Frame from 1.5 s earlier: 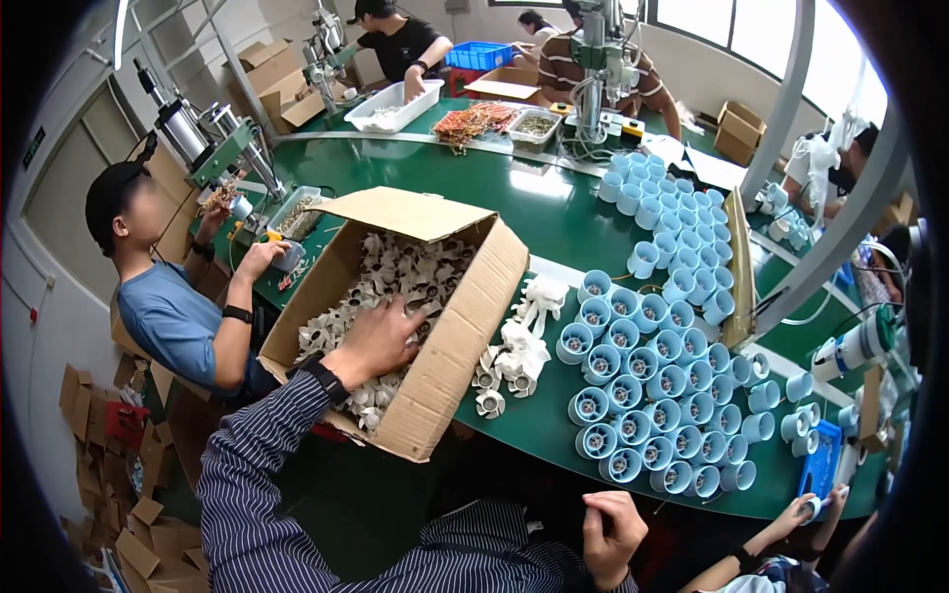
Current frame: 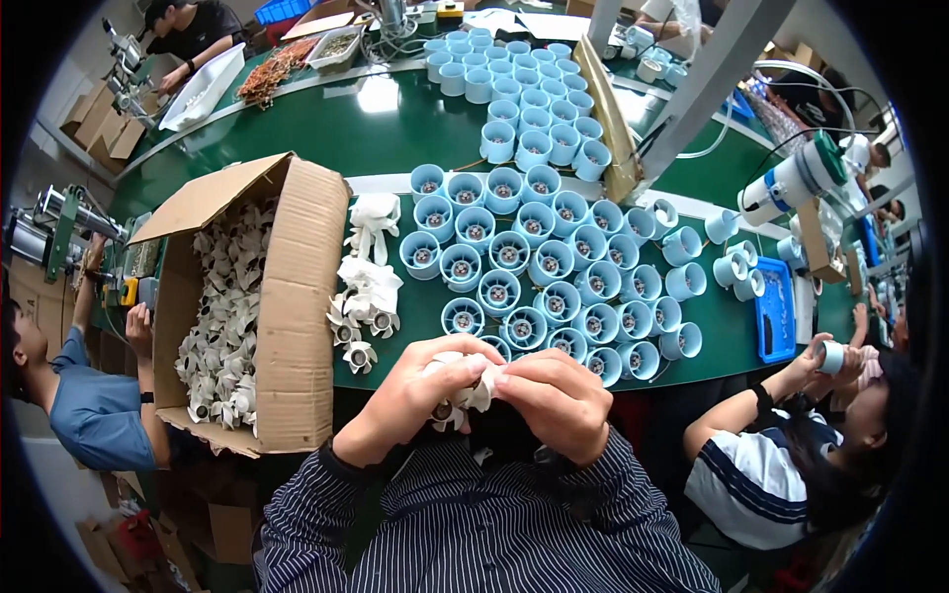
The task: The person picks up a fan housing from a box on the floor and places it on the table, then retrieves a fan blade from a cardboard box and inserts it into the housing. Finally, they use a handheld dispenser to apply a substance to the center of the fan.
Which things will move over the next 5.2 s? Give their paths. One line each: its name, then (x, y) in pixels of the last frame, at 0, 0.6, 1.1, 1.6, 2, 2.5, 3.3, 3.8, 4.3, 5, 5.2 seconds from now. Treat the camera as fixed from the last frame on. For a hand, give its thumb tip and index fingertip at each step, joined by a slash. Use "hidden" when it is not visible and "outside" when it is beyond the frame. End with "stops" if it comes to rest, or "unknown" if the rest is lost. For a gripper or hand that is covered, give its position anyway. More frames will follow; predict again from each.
bunch of white fan blades: (451, 397) (434, 371) (457, 378) (484, 376) (493, 370) (505, 373) (484, 373) (497, 383) (518, 384) (496, 395) (491, 388)
white fan blade: (485, 384) (650, 341) (683, 342) stops
left hand: (477, 359)/(496, 366) (431, 332)/(462, 350) (456, 355)/(482, 355) (493, 345)/(511, 346) (518, 359)/(525, 353) (529, 376)/(532, 345) (507, 390)/(519, 356) (513, 396)/(537, 361) (527, 400)/(560, 342) (511, 401)/(533, 371) (509, 397)/(517, 372)
right hand: (495, 388)/(496, 376) (667, 343)/(663, 348) (698, 341)/(700, 347) (691, 341)/(698, 339) (533, 380)/(541, 373) (535, 374)/(543, 389) (663, 359)/(666, 366) (645, 366)/(655, 366) (623, 363)/(633, 356) (692, 336)/(680, 338) (700, 321)/(692, 325)

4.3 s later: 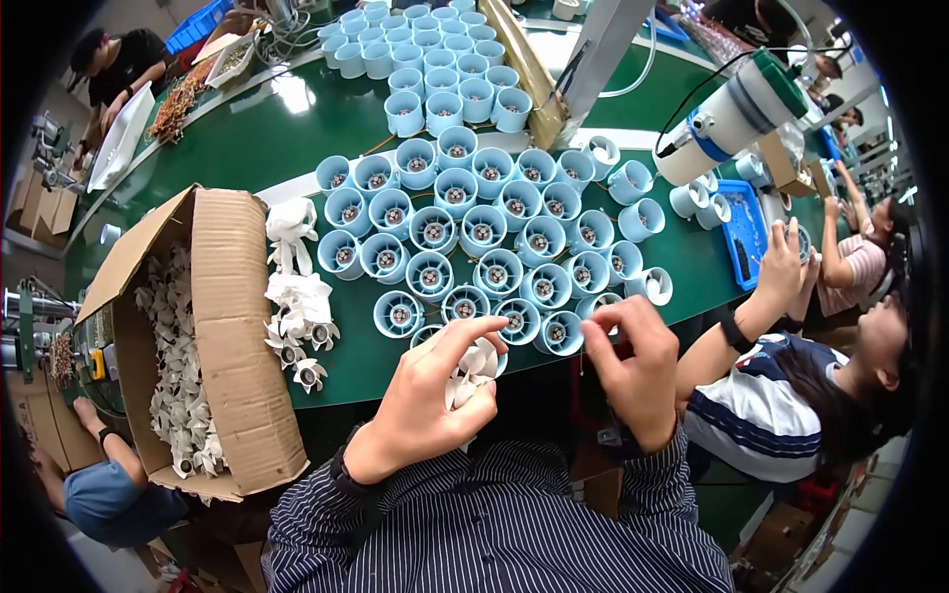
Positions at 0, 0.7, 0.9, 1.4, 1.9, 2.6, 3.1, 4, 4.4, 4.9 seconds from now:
bunch of white fan blades: (470, 374) (451, 389) (443, 384) (452, 375) (454, 382) hidden hidden hidden hidden hidden
white fan blade: hidden (669, 274) (654, 271) (623, 261) stops
white fan blade: hidden hidden hidden hidden hidden (490, 381) (506, 382) (590, 273) stops
white fan blade: hidden hidden hidden hidden hidden hidden (464, 432) (478, 398) (488, 399) (562, 333)
left hand: (485, 388)/(507, 319) (469, 391)/(486, 354) (465, 388)/(467, 360) (476, 390)/(472, 352) (483, 390)/(475, 369) (507, 396)/(499, 383) (488, 391)/(498, 429) (494, 423)/(501, 359) (503, 423)/(501, 354) (508, 435)/(511, 409)
right hand: (587, 324)/(597, 315) (661, 281)/(648, 284) (667, 262)/(659, 266) (640, 257)/(644, 260) (629, 262)/(633, 256) (522, 382)/(520, 370) (531, 375)/(539, 363) (595, 277)/(599, 263) (516, 401)/(522, 392) (582, 324)/(590, 322)

